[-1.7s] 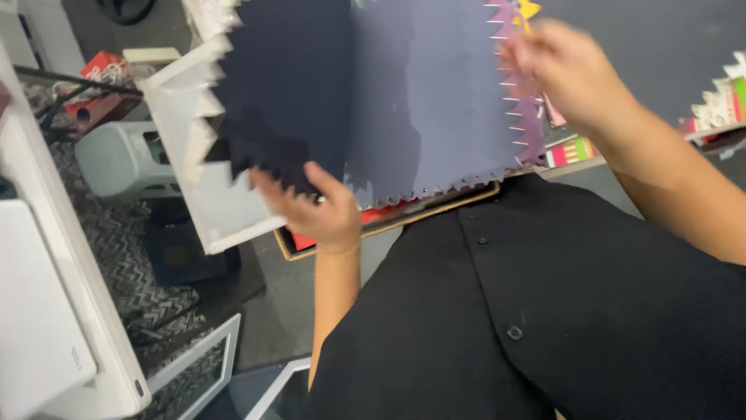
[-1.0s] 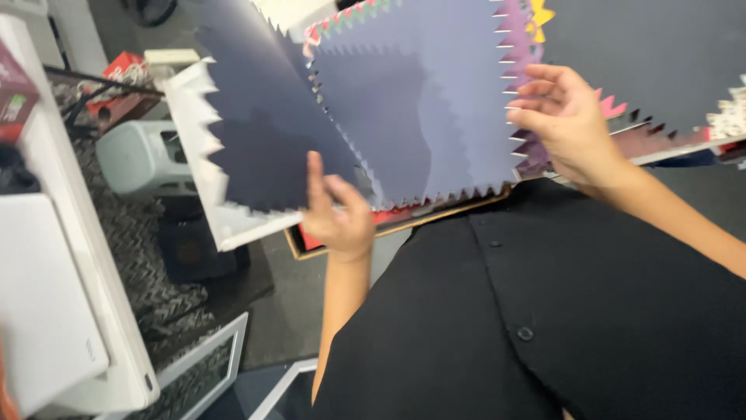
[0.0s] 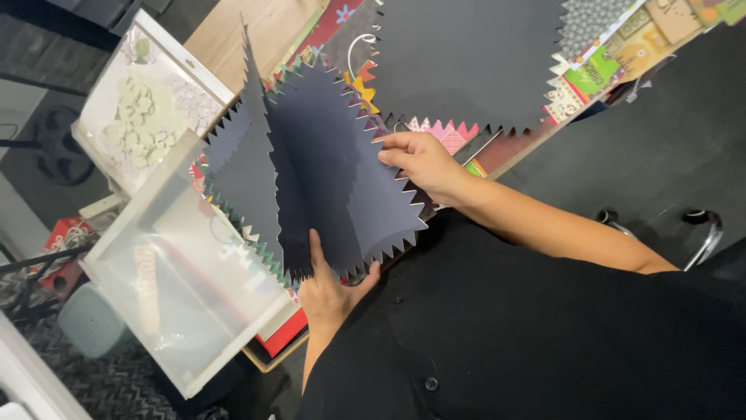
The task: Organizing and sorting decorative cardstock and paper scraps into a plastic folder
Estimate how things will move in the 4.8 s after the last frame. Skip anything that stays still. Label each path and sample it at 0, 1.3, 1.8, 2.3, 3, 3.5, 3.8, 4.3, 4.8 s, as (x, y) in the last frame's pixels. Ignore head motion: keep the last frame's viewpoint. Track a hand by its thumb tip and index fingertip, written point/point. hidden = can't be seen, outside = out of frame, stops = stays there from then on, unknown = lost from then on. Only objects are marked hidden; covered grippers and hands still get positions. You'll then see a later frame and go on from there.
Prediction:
dark gray zigzag-edged sheet: (274, 163) (128, 319) (180, 328) (162, 344) stops
slate blue zigzag-edged sheets with white backs: (336, 163) (339, 155) (345, 155) (338, 159) (317, 151) (316, 156) (320, 154) (308, 148) (312, 149)
left hand: (376, 263)/(314, 233) (192, 378)/(187, 344) (258, 380)/(249, 332) (418, 229)/(392, 191) (394, 214)/(390, 216) (441, 192)/(407, 185) (442, 200)/(406, 189) (261, 203)/(277, 203) (360, 244)/(303, 199)
right hand: (385, 155)/(377, 145) (411, 142)/(402, 114) (414, 131)/(409, 111) (444, 144)/(438, 131) (435, 131)/(428, 133) (420, 113)/(416, 141) (424, 111)/(410, 139) (418, 160)/(413, 139) (436, 150)/(411, 131)

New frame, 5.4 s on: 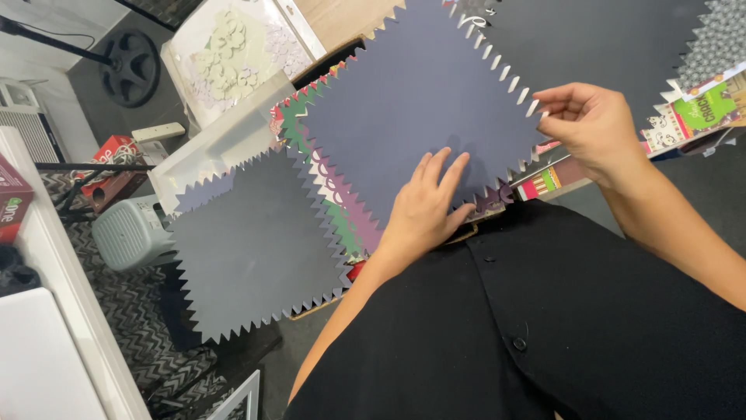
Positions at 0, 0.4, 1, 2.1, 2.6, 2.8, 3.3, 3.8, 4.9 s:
slate blue zigzag-edged sheets with white backs: (420, 117) (417, 123) (417, 116) (418, 99) (414, 101) (415, 100) (410, 102) (407, 99) (412, 93)
left hand: (471, 205)/(464, 157) (456, 193)/(468, 172) (259, 90)/(266, 86) (493, 178)/(467, 155) (488, 176)/(463, 152) (486, 174)/(463, 149) (481, 156)/(463, 146) (488, 162)/(461, 140) (482, 142)/(462, 135)
right hand: (537, 122)/(534, 101) (525, 139)/(533, 94) (539, 106)/(552, 89) (521, 113)/(536, 106) (506, 146)/(520, 113) (505, 137)/(519, 104) (489, 130)/(573, 57) (494, 126)/(493, 113) (494, 122)/(491, 113)

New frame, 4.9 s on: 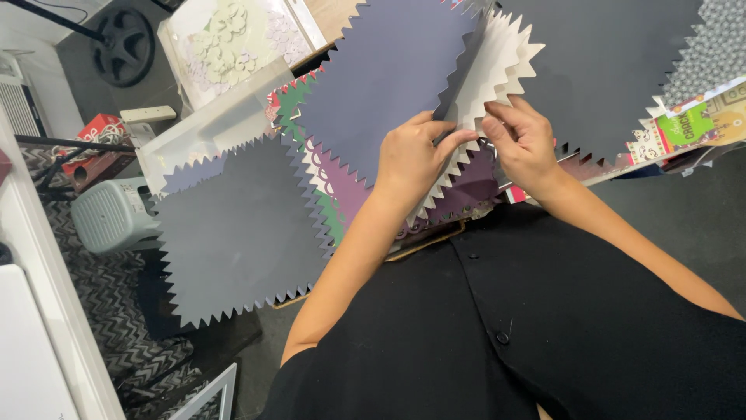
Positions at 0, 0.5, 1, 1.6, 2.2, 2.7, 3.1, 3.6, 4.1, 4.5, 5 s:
slate blue zigzag-edged sheets with white backs: (408, 84) (410, 80) (408, 83) (414, 88) (424, 82) (410, 79) (407, 76) (417, 69) (259, 54) (244, 54) (448, 126)
left hand: (473, 136)/(454, 129) (474, 128)/(456, 125) (481, 137)/(455, 124) (374, 111)/(376, 107) (431, 131)/(402, 93) (422, 164)/(432, 119) (222, 97)/outside (445, 158)/(439, 158) (215, 91)/(221, 68) (213, 139)/(143, 73) (421, 218)/(436, 200)
right hand: (486, 119)/(483, 111) (492, 109)/(484, 108) (487, 119)/(485, 113) (486, 114)/(492, 120) (503, 89)/(505, 99) (505, 79)/(481, 93) (499, 110)/(544, 59) (495, 96)/(519, 65) (490, 145)/(489, 127) (481, 156)/(498, 121) (514, 142)/(518, 128)

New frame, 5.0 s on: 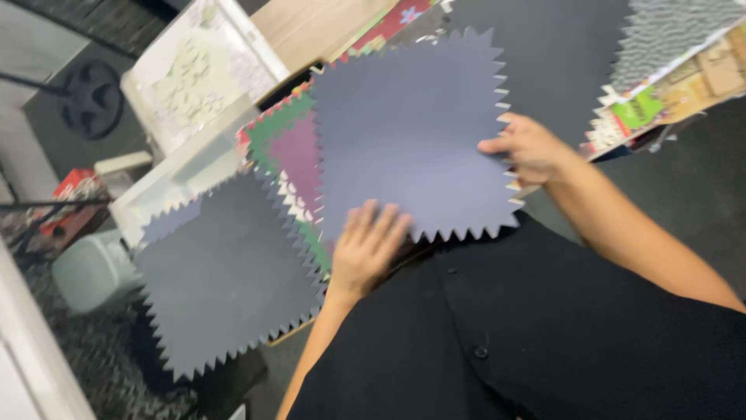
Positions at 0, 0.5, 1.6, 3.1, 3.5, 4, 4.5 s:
slate blue zigzag-edged sheets with white backs: (414, 142) (643, 55) (526, 76) hidden hidden hidden hidden
purple scallop-edged sheet: (298, 157) (298, 157) (298, 157) (451, 122) (483, 108) (497, 97) (476, 95)
small white LIFE card: (291, 196) (291, 196) (291, 196) (318, 192) (319, 190) (313, 213) (296, 220)
left hand: (398, 237)/(410, 218) (360, 209)/(344, 190) (425, 234)/(394, 188) (345, 207)/(288, 197) (355, 199)/(285, 188) (310, 203)/(304, 209) (292, 202)/(290, 219)
right hand: (479, 149)/(480, 135) (708, 77)/(714, 87) (589, 67)/(597, 88) (555, 133)/(549, 98) (573, 130)/(570, 105) (580, 125)/(590, 113) (566, 127)/(549, 111)

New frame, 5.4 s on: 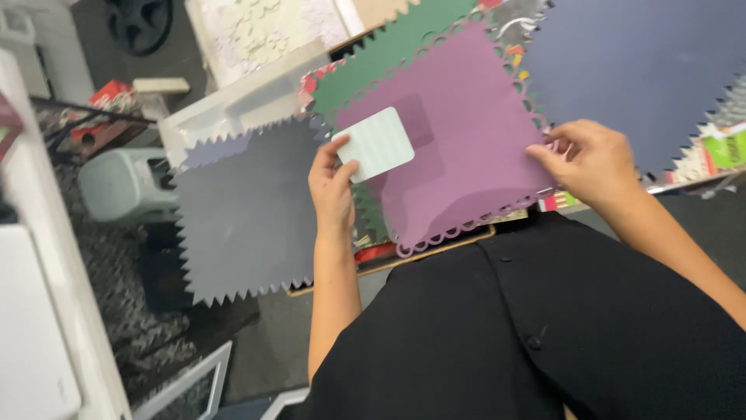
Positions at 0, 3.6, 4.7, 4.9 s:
purple scallop-edged sheet: (443, 138) (489, 119) (383, 154) (361, 166)
green zigzag-edged sheets: (373, 64) (314, 132) (330, 98) (321, 107)
stack of gray and patterned papers: (310, 84) (328, 223) (378, 262) (377, 263)
left hand: (354, 164)/(345, 140) (424, 181)/(421, 171) (352, 199)/(292, 172) (361, 204)/(317, 176)
right hand: (532, 149)/(549, 147) (702, 105)/(674, 90) (474, 182)/(488, 150) (467, 164)/(495, 124)

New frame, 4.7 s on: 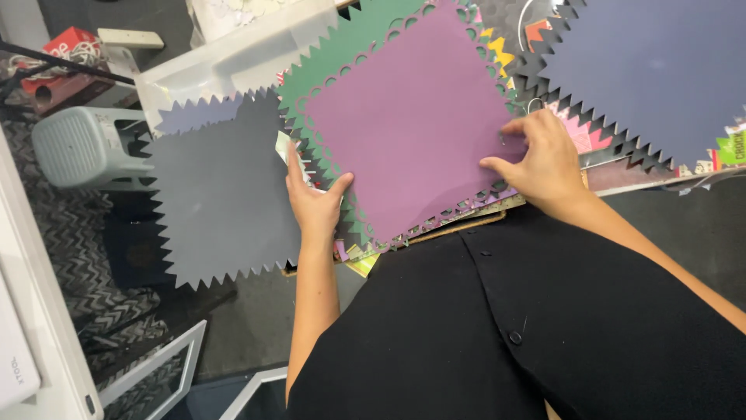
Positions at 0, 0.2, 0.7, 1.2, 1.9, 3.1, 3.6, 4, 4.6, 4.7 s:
purple scallop-edged sheet: (414, 123) (399, 134) (530, 70) (674, 90) stops
green zigzag-edged sheets: (338, 58) (327, 68) (401, 129) (401, 129) (423, 120) (423, 114) (149, 137) (138, 145) (140, 161) (141, 158)
stack of gray and patterned papers: (373, 245) (371, 246) (439, 223) (439, 223) (439, 223) (439, 223) (439, 223) (439, 223) (418, 132) (417, 133)
left hand: (354, 176)/(288, 141) (363, 182)/(315, 148) (350, 184)/(307, 151) (370, 182)/(322, 149) (380, 176)/(389, 151) (463, 214)/(446, 178) (182, 221)/(155, 231) (174, 232)/(128, 242) (170, 249)/(98, 285) (168, 251)/(96, 286)
right hand: (487, 165)/(506, 131) (482, 145)/(516, 103) (616, 86)/(634, 76) unknown

